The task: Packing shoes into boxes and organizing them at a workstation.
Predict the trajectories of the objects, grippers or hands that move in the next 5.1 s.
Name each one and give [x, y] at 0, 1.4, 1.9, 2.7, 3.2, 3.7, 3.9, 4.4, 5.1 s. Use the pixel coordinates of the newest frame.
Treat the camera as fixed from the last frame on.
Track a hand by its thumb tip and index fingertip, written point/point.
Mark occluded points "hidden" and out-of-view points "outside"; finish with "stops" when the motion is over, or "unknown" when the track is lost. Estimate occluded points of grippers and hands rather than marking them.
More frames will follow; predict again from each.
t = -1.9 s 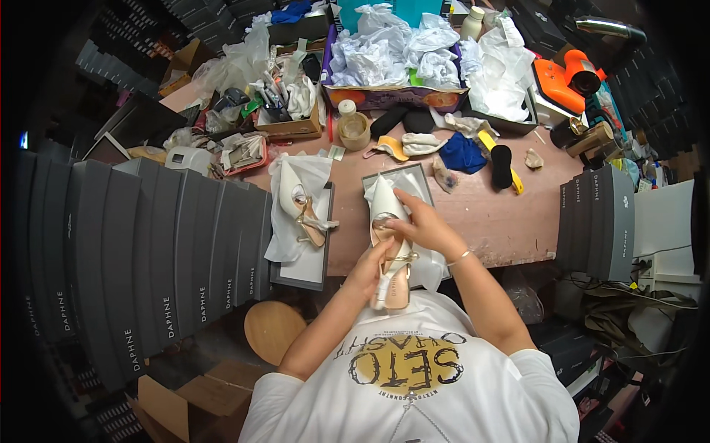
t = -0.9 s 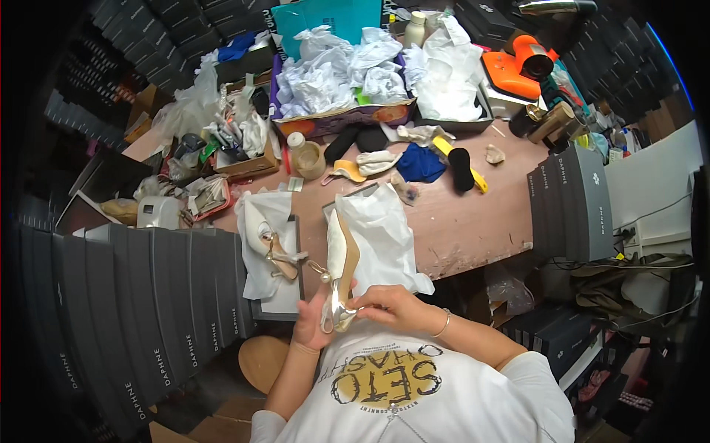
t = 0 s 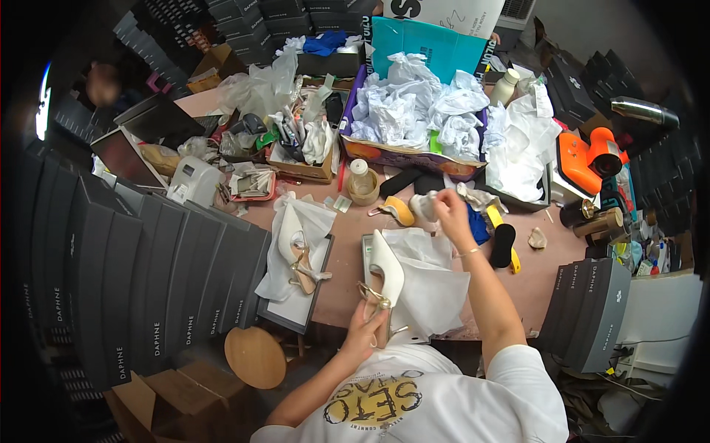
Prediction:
white slingback high-heel shoe: [384, 282] [373, 286] [371, 282] [370, 281] [365, 287] [344, 286] [341, 286] [336, 280] [346, 286]
small white cleaning cloth: [425, 207] [363, 363] [359, 366] [373, 349] [380, 358] [403, 339] [380, 355] [380, 350] [369, 350]
left hand: [384, 308]/[380, 296] [362, 309]/[375, 305] [359, 311]/[369, 308] [353, 310]/[366, 303] [340, 293]/[373, 297] [355, 297]/[363, 295] [354, 296]/[357, 292] [349, 290]/[353, 290] [349, 292]/[356, 292]
right hand: [438, 199]/[439, 200] [372, 350]/[368, 345] [363, 356]/[357, 348] [391, 331]/[389, 323] [390, 350]/[387, 349] [409, 328]/[408, 325] [387, 352]/[386, 345] [386, 349]/[387, 341] [375, 357]/[365, 346]

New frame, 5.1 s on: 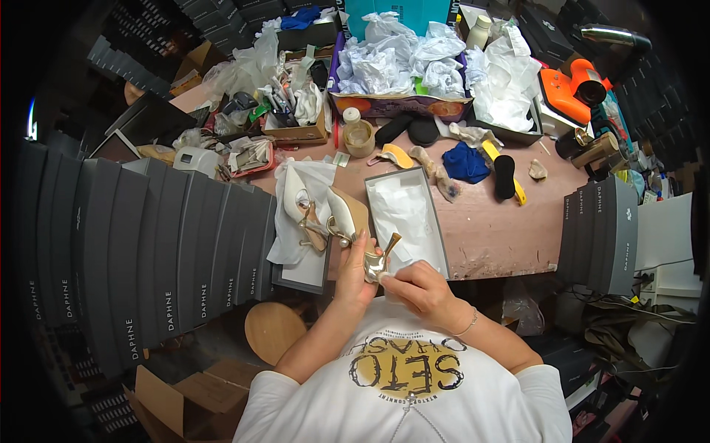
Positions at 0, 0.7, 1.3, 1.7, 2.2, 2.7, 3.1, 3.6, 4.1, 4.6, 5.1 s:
white slingback high-heel shoe: [355, 227] [343, 217] [348, 216] [354, 221] [352, 231] [356, 233] [357, 233] [359, 230] [361, 227] [357, 220] [366, 219]
small white cleaning cloth: [387, 284] [373, 273] [403, 291] [377, 285] [371, 279] [370, 271] [375, 287] [378, 283] [378, 281] [408, 297] [367, 296]
left hand: [358, 232]/[366, 234] [346, 239]/[366, 235] [343, 238]/[366, 227] [358, 246]/[375, 236] [355, 249]/[371, 243] [359, 247]/[374, 243] [359, 249]/[374, 245] [360, 250]/[376, 246] [362, 249]/[380, 244] [349, 240]/[373, 225] [347, 255]/[378, 223]
right hand: [395, 294]/[383, 280] [381, 292]/[366, 276] [410, 298]/[400, 282] [392, 296]/[377, 281] [383, 295]/[368, 282] [385, 291]/[370, 276] [388, 299]/[375, 287] [388, 298]/[377, 286] [387, 294]/[377, 284] [413, 291]/[404, 281] [380, 311]/[367, 297]

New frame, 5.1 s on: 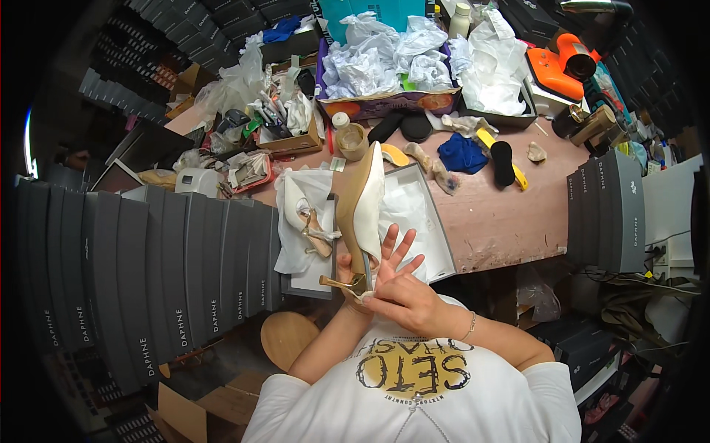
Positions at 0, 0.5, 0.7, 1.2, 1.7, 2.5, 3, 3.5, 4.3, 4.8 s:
white slingback high-heel shoe: [362, 221] [360, 222] [360, 223] [366, 211] [397, 209] stops
white slingback high-heel shoe: [303, 215] [303, 215] [303, 215] [303, 215] [296, 215] [343, 230] stops
small white cleaning cloth: [369, 298] [373, 297] [368, 283] [402, 300] [415, 295] [363, 293] [364, 282] [366, 269] [365, 280] [365, 285]
left hand: [346, 259]/[374, 225] [342, 261]/[378, 221] [343, 263]/[379, 223] [363, 235]/[384, 224] [305, 226]/[295, 226] [349, 245]/[373, 244] [355, 249]/[370, 231] [354, 244]/[365, 225] [354, 248]/[369, 242] [353, 245]/[370, 227]
right hand: [384, 311]/[369, 299] [384, 303]/[372, 291] [382, 298]/[371, 287] [414, 287]/[402, 280] [421, 279]/[413, 275] [381, 309]/[363, 297] [378, 298]/[365, 284] [377, 285]/[363, 272] [379, 289]/[366, 277] [377, 292]/[364, 280]

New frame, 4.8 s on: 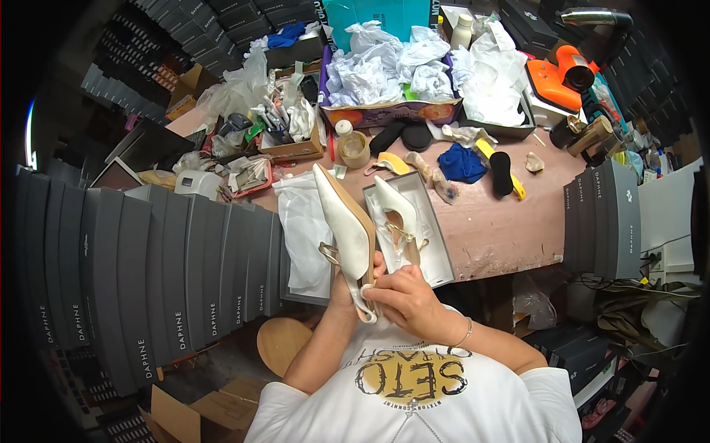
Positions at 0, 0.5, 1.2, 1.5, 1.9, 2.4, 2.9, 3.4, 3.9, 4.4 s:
white slingback high-heel shoe: [351, 238] [353, 236] [328, 239] [317, 218] [303, 201] [309, 208] [317, 228] [350, 221] [377, 223] [377, 226]
small white cleaning cloth: [367, 291] [371, 289] [400, 218] [366, 143] [360, 147] [411, 137] [360, 127] [391, 263] [384, 265] [387, 288]
clear plastic bottle with white cap: [349, 142] [349, 142] [349, 142] [349, 141] [351, 145] [386, 123] [353, 143] [348, 141] stops
left hand: [355, 252]/[371, 234] [360, 255]/[375, 238] [327, 247]/[350, 240] [320, 228]/[340, 216] [307, 210]/[328, 205] [307, 218]/[333, 200] [319, 240]/[339, 221] [354, 232]/[376, 236] [374, 241]/[400, 244] [377, 252]/[397, 249]
right hand: [379, 298]/[367, 286] [383, 297]/[371, 287] [395, 201]/[392, 195] [358, 131]/[353, 124] [351, 139]/[344, 122] [410, 115]/[420, 108] [361, 126]/[358, 112] [401, 261]/[397, 248] [400, 275]/[388, 260] [398, 300]/[388, 290]

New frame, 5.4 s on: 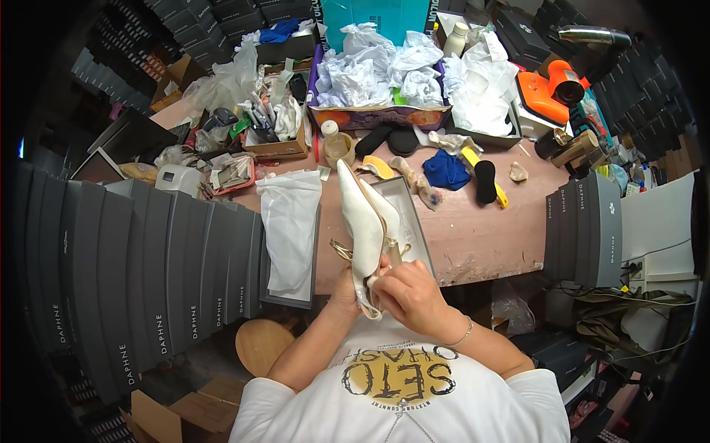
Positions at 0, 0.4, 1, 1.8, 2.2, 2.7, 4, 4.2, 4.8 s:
white slingback high-heel shoe: [364, 235] [361, 231] [362, 230] [355, 248] [368, 263] [376, 299] [368, 294] [362, 296] [358, 309]
small white cleaning cloth: [374, 284] [369, 282] [369, 279] [384, 278] [416, 278] [450, 290] [447, 261] [410, 264] [411, 256]
left hand: [365, 259]/[381, 256] [362, 257]/[378, 252] [363, 253]/[380, 250] [341, 245]/[367, 238] [339, 291]/[359, 246] [365, 277]/[402, 269] [365, 280]/[400, 275] [366, 291]/[396, 290] [365, 300]/[392, 304]
right hand: [381, 292]/[378, 284] [377, 292]/[376, 285] [376, 292]/[374, 286] [383, 295]/[376, 289] [406, 236]/[398, 236] [448, 266]/[445, 264] [445, 239]/[441, 235] [411, 247]/[410, 240] [404, 234]/[396, 233]

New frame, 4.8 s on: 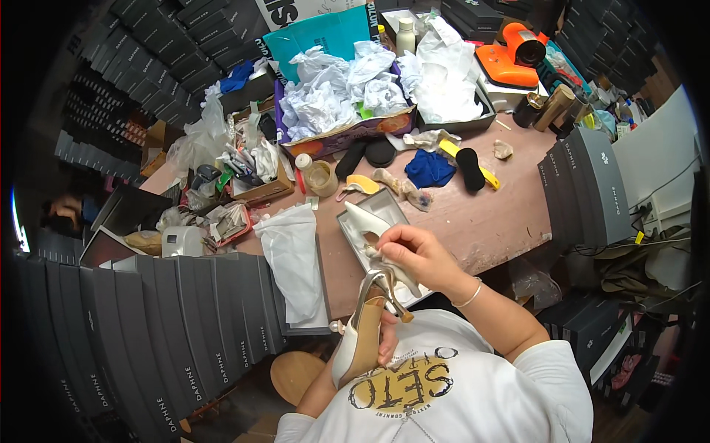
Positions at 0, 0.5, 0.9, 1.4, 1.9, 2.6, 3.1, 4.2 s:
white slingback high-heel shoe: [363, 329] [364, 331] [369, 326] [368, 326] [364, 319] [338, 319] [337, 306] [398, 261]
small white cleaning cloth: [397, 269] [384, 275] [383, 300] [381, 298] [390, 261] [364, 242] [292, 203] [305, 208]
white fabric shoe dust bag: [292, 260] [292, 260] [292, 260] [292, 260] [292, 260] [292, 260] [292, 260] [325, 247]
left hand: [367, 319]/[394, 317] [377, 329]/[375, 287] [378, 321]/[384, 303] [377, 317]/[383, 302] [367, 315]/[376, 301] [324, 308]/[340, 285] [336, 320]/[337, 300] [295, 269]/[293, 270]
right hand: [384, 250]/[378, 251] [380, 264]/[377, 259] [394, 310]/[384, 299] [396, 305]/[381, 294] [397, 255]/[390, 244] [372, 261]/[362, 251] [295, 217]/[294, 199] [437, 266]/[407, 272]

